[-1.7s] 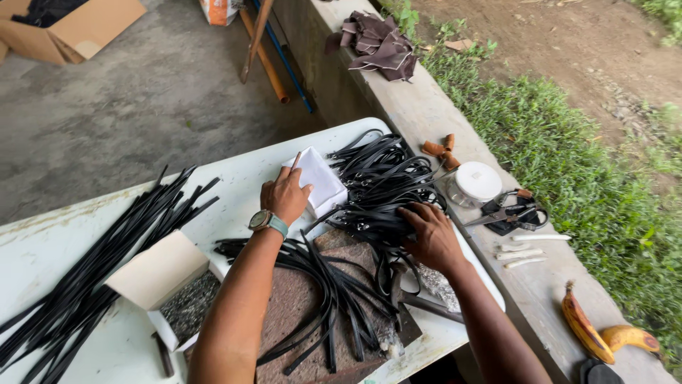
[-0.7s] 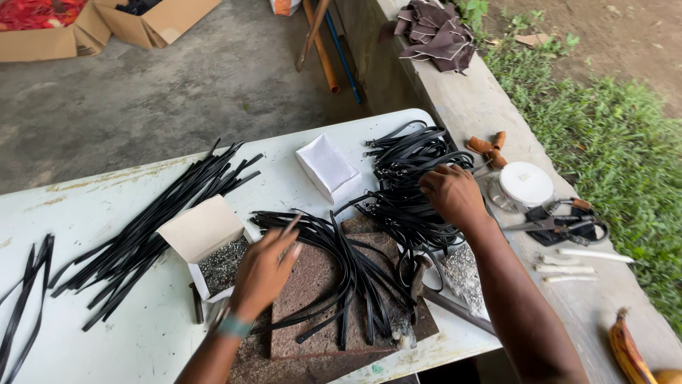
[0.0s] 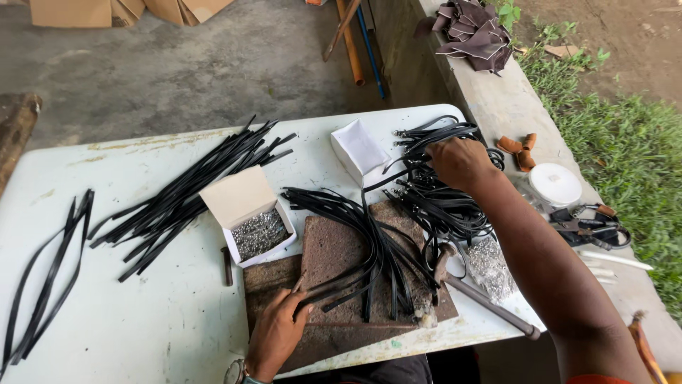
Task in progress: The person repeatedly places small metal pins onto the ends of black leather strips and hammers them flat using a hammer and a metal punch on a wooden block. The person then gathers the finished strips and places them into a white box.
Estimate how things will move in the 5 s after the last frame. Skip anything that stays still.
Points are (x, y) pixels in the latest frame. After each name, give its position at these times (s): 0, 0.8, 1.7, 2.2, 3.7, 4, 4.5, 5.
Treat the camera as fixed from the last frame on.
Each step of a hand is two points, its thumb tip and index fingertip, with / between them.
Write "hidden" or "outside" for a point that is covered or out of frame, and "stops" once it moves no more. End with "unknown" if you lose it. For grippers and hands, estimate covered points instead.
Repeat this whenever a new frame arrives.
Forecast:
thin metal punch: (299, 282) (333, 294) (318, 270) (331, 306) (346, 213) (350, 194) (338, 187) hidden
pile of looped black straps with clasps: (445, 187) (459, 173) stops
left hand: (310, 306)/(302, 292) (342, 324)/(340, 305) (330, 300)/(326, 279) (347, 303)/(346, 287) (356, 238)/(352, 223) (366, 216)/(359, 205) (362, 220)/(344, 193) (354, 197)/(340, 201)
right hand: (433, 160)/(435, 157) (453, 231)/(450, 219) (457, 293)/(457, 284) (437, 274)/(441, 263) (417, 283)/(419, 269) (419, 281)/(422, 268) (422, 279)/(425, 268) (425, 281)/(428, 268)

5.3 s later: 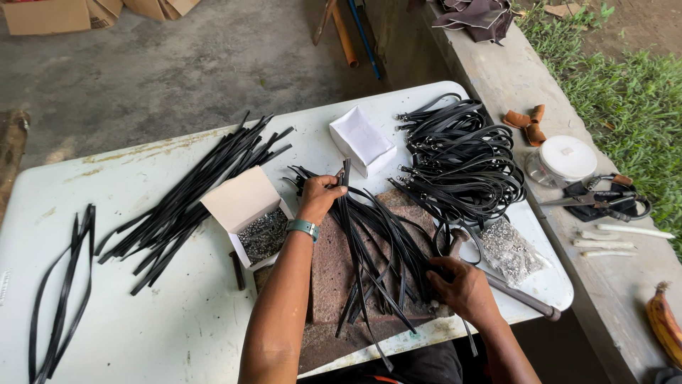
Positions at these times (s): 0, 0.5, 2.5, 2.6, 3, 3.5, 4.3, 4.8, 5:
thin metal punch: hidden hidden (288, 167) (285, 184) (334, 251) (347, 239) (345, 290) (320, 197) (313, 184)
bunch of black leather strips: (378, 233) (378, 233) (378, 233) (378, 233) (378, 233) (378, 233) (347, 249) (345, 214) (342, 198)
single black leather strap: (350, 213) (346, 213) hidden hidden (515, 160) stops
left hand: (346, 190)/(343, 185) (344, 190)/(342, 187) (297, 181)/(305, 177) (293, 200)/(301, 194) (347, 301)/(340, 264) (353, 279)/(345, 247) (356, 313)/(352, 301) (348, 226)/(329, 198) (345, 209)/(325, 184)
right hand: (431, 275)/(433, 263) (422, 264)/(431, 250) unknown

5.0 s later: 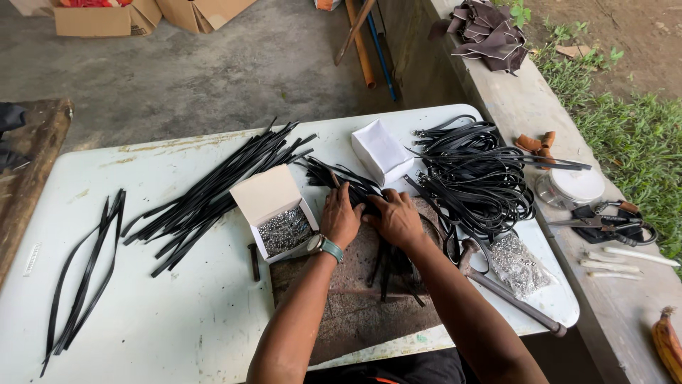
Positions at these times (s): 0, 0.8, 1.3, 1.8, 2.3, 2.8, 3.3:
small white box: (382, 153) (382, 153) (382, 153) (378, 150) (378, 152) (381, 158) (374, 165)
open cardboard box of metal pins: (276, 215) (281, 218) (292, 207) stops
thin metal punch: (335, 180) (235, 210) (240, 211) (287, 220) (287, 226) (288, 232) hidden
bunch of black leather strips: (364, 192) (366, 215) (365, 213) (391, 223) stops
left hand: (363, 206)/(346, 181) (263, 232)/(248, 208) (250, 229)/(251, 216) (283, 227)/(280, 218) (333, 213)/(329, 201) (373, 254)/(360, 224) (372, 199)/(355, 180)
right hand: (365, 219)/(370, 197) (379, 245)/(383, 217) (377, 241)/(382, 213) (382, 167)/(403, 137) (384, 171)/(398, 141) (385, 177)/(405, 149) (390, 187)/(391, 168)

